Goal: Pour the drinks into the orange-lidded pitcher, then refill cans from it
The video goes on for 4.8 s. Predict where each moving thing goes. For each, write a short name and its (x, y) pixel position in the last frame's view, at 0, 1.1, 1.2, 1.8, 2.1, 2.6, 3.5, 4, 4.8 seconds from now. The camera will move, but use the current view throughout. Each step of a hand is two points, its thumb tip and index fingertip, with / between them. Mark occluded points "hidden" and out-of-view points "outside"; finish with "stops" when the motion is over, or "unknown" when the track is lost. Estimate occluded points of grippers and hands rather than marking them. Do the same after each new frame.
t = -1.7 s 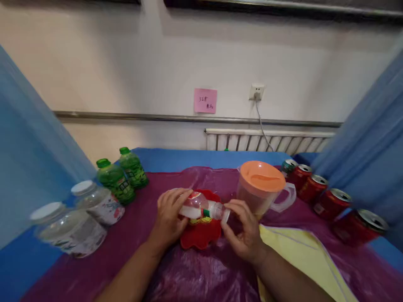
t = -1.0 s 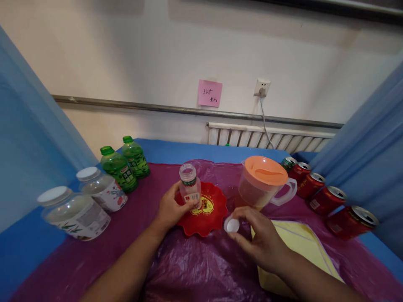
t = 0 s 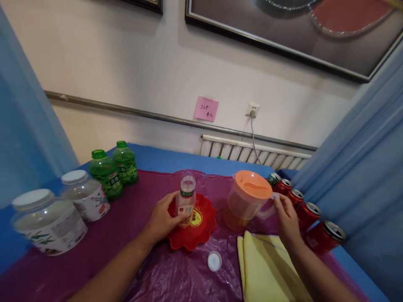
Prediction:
orange-lidded pitcher: (246, 200) (244, 176) (241, 173) (234, 170) stops
left hand: (187, 212)/(183, 194) (188, 217)/(183, 197) (188, 218)/(183, 197) (189, 220)/(184, 196) stops
right hand: (275, 197)/(273, 196) (252, 144)/(263, 157) (248, 140)/(261, 153) (227, 138)/(252, 145) (223, 139)/(248, 146) stops

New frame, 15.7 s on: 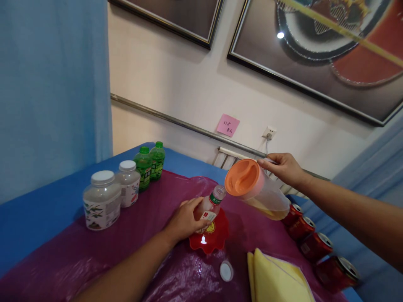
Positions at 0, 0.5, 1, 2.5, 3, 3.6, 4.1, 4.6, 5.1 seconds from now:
clear bottle with red and white label and green neck band: (208, 211) (209, 210) (209, 210) (209, 211) (209, 209) (209, 208) (211, 203) (214, 203) (210, 194)
orange-lidded pitcher: (258, 190) (258, 190) (258, 190) (257, 191) (257, 190) (251, 189) (251, 198) (254, 203) (254, 203)
left hand: (208, 223)/(204, 198) (207, 223)/(205, 199) (207, 223)/(205, 199) (208, 223)/(205, 199) (208, 222)/(205, 198) (209, 219)/(207, 199) (208, 214)/(204, 198) (209, 214)/(204, 196) (207, 202)/(198, 195)
right hand: (256, 161)/(274, 170) (256, 161)/(275, 170) (256, 161)/(273, 169) (256, 162)/(275, 171) (257, 163)/(273, 172) (268, 162)/(278, 177) (275, 187)/(276, 198) (281, 197)/(277, 209) (279, 225)/(281, 224)

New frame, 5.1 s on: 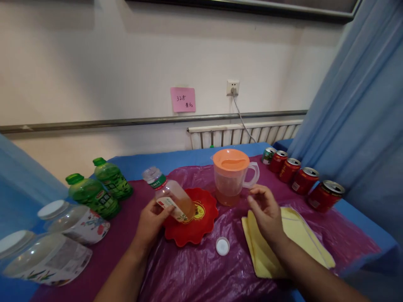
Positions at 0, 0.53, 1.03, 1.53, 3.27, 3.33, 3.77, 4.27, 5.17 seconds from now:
clear bottle with red and white label and green neck band: (171, 198) (184, 212) (218, 213) (277, 153) (255, 153) stops
clear bottle with leaf-print white label: (47, 260) (47, 260) (47, 260) (47, 260) (47, 260) (47, 260) (47, 287) (126, 209) (177, 202)
small white bottle cap: (13, 242) (13, 242) (13, 242) (13, 242) (13, 242) (13, 242) (88, 224) (165, 204) (197, 198)
left hand: (176, 204)/(171, 197) (187, 224)/(181, 202) (187, 226)/(186, 200) (181, 207)/(179, 198) unknown
right hand: (254, 194)/(257, 190) (193, 243)/(199, 200) (217, 222)/(223, 200) (272, 151)/(285, 147) (71, 296)/(46, 270) (33, 300)/(16, 268) outside (144, 223)/(151, 202) (197, 203)/(195, 191)

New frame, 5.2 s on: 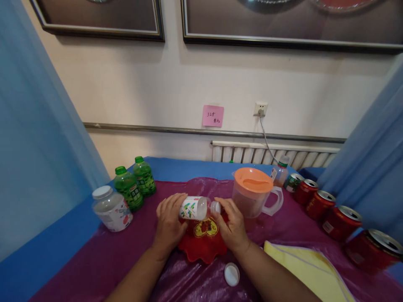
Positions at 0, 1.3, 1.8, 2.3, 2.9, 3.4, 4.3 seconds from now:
small white bottle cap: (215, 208) (216, 209) (216, 209) (217, 209) (217, 208) (216, 206) (227, 201)
left hand: (188, 214)/(187, 197) (188, 214)/(189, 197) (188, 216)/(189, 197) (187, 216)/(189, 197) (187, 217)/(189, 197) (188, 217)/(189, 197) (197, 215)/(188, 197)
right hand: (215, 213)/(214, 201) (216, 214)/(216, 202) (216, 215)/(217, 203) (215, 214)/(217, 203) (215, 216)/(216, 198) (218, 216)/(215, 199) (225, 206)/(228, 193)

